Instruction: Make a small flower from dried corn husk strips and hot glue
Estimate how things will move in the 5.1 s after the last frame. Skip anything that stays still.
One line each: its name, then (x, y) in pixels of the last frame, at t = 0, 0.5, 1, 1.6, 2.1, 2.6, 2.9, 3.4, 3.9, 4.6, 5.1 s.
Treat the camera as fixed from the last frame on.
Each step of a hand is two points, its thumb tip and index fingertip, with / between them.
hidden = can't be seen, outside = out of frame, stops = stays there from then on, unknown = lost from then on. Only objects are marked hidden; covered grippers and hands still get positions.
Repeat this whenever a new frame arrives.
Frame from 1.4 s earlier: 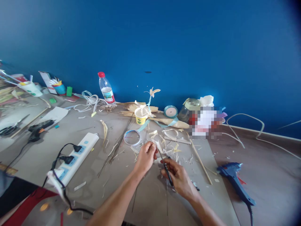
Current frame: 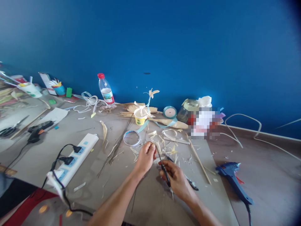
black-handled scissors: (164, 168) (165, 167) (169, 163) (180, 155) (178, 157) (186, 154) (183, 155) (174, 161) (168, 165) stops
small trimmed corn husk strip: (157, 146) (159, 148) (159, 156) (168, 157) (170, 166) (176, 161) (174, 160) (163, 149) (161, 150) stops
left hand: (156, 144)/(155, 153) (157, 146)/(157, 155) (158, 147)/(158, 155) (167, 155)/(165, 162) (175, 171)/(169, 175) (180, 168)/(174, 169) (176, 163)/(170, 166) (163, 152)/(160, 154) (159, 153)/(157, 153) stops
right hand: (159, 170)/(158, 166) (160, 169)/(159, 164) (167, 165)/(164, 161) (174, 159)/(175, 150) (173, 160)/(174, 153) (179, 154)/(183, 150) (175, 155)/(180, 150) (169, 164)/(169, 157) (166, 168)/(164, 162) stops

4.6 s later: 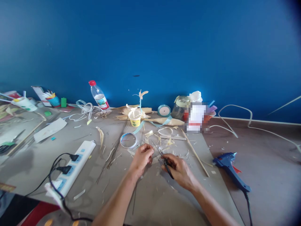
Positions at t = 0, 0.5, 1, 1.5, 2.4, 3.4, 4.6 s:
black-handled scissors: (165, 163) (165, 163) (165, 161) (185, 148) (191, 158) (215, 169) (215, 169)
small trimmed corn husk strip: (156, 149) (156, 149) (156, 148) (156, 147) (157, 148) (164, 156) (163, 158)
left hand: (154, 152)/(152, 152) (154, 152)/(152, 152) (154, 151)/(151, 152) (155, 148)/(155, 149) (156, 148)/(156, 148) (167, 159)/(166, 154) (157, 148)/(155, 150)
right hand: (163, 166)/(160, 160) (163, 167)/(161, 162) (163, 165)/(161, 160) (177, 152)/(176, 145) (178, 152)/(176, 144) (168, 161)/(164, 164) (168, 160)/(167, 165)

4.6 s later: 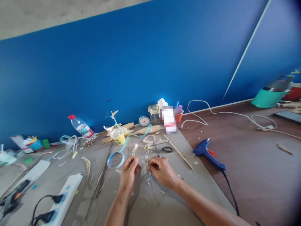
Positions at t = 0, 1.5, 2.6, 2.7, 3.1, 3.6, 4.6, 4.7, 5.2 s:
small trimmed corn husk strip: (145, 166) (153, 152) (158, 147) stops
left hand: (138, 159)/(138, 162) (129, 164)/(129, 164) (128, 163)/(127, 162) (127, 164)/(127, 164) (125, 163)/(127, 164) (126, 164)/(127, 167) (128, 164)/(127, 163) (129, 163)/(126, 160) (128, 165)/(129, 164)
right hand: (151, 167)/(151, 172) (155, 155)/(156, 160) (159, 150)/(160, 154) stops

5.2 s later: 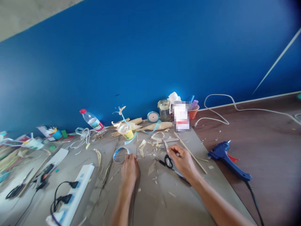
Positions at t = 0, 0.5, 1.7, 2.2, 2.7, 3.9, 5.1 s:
small trimmed corn husk strip: (166, 146) (166, 146) (167, 145) (169, 144) (164, 150) (154, 165) hidden
left hand: (135, 160)/(136, 160) (134, 160)/(136, 162) (137, 160)/(140, 155) (142, 157)/(141, 154) (156, 167)/(156, 166) (147, 158)/(151, 154) (141, 157)/(143, 153)
right hand: (168, 149)/(168, 154) (169, 149)/(168, 153) (169, 149)/(168, 153) (169, 148)/(169, 151) (164, 154)/(166, 156) (160, 168)/(156, 171) (164, 162)/(160, 163)

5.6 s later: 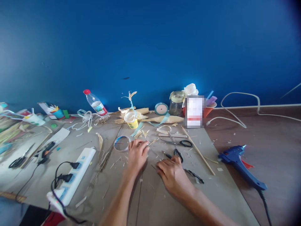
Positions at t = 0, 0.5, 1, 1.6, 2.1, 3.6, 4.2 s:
thin corn husk strip: hidden hidden hidden hidden (158, 128) (165, 151) (163, 153)
left hand: (145, 146)/(147, 143) (147, 149)/(151, 148) (146, 150)/(151, 149) (146, 150)/(149, 149) (137, 146)/(141, 146) (157, 155)/(158, 154) (159, 155)/(161, 155)
right hand: (161, 169)/(158, 172) (164, 159)/(161, 160) (166, 153)/(161, 149) (154, 138)/(155, 139) (161, 123)/(160, 124) (166, 144)/(166, 150) (164, 145)/(165, 151)

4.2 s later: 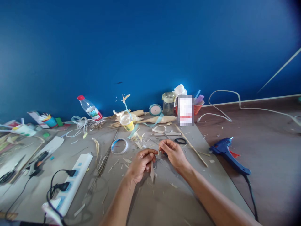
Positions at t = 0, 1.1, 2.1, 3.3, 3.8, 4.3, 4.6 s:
thin corn husk strip: (159, 151) (157, 153) (158, 143) (152, 154) stops
left hand: (156, 153)/(158, 153) (156, 155)/(155, 155) (151, 151)/(151, 152) (152, 151)/(149, 155) (154, 154)/(149, 156) stops
right hand: (160, 143)/(161, 149) (159, 145)/(159, 149) (159, 146)/(157, 148) (156, 154)/(153, 157) (155, 156)/(151, 153) (155, 153)/(155, 158) (154, 154)/(155, 160)

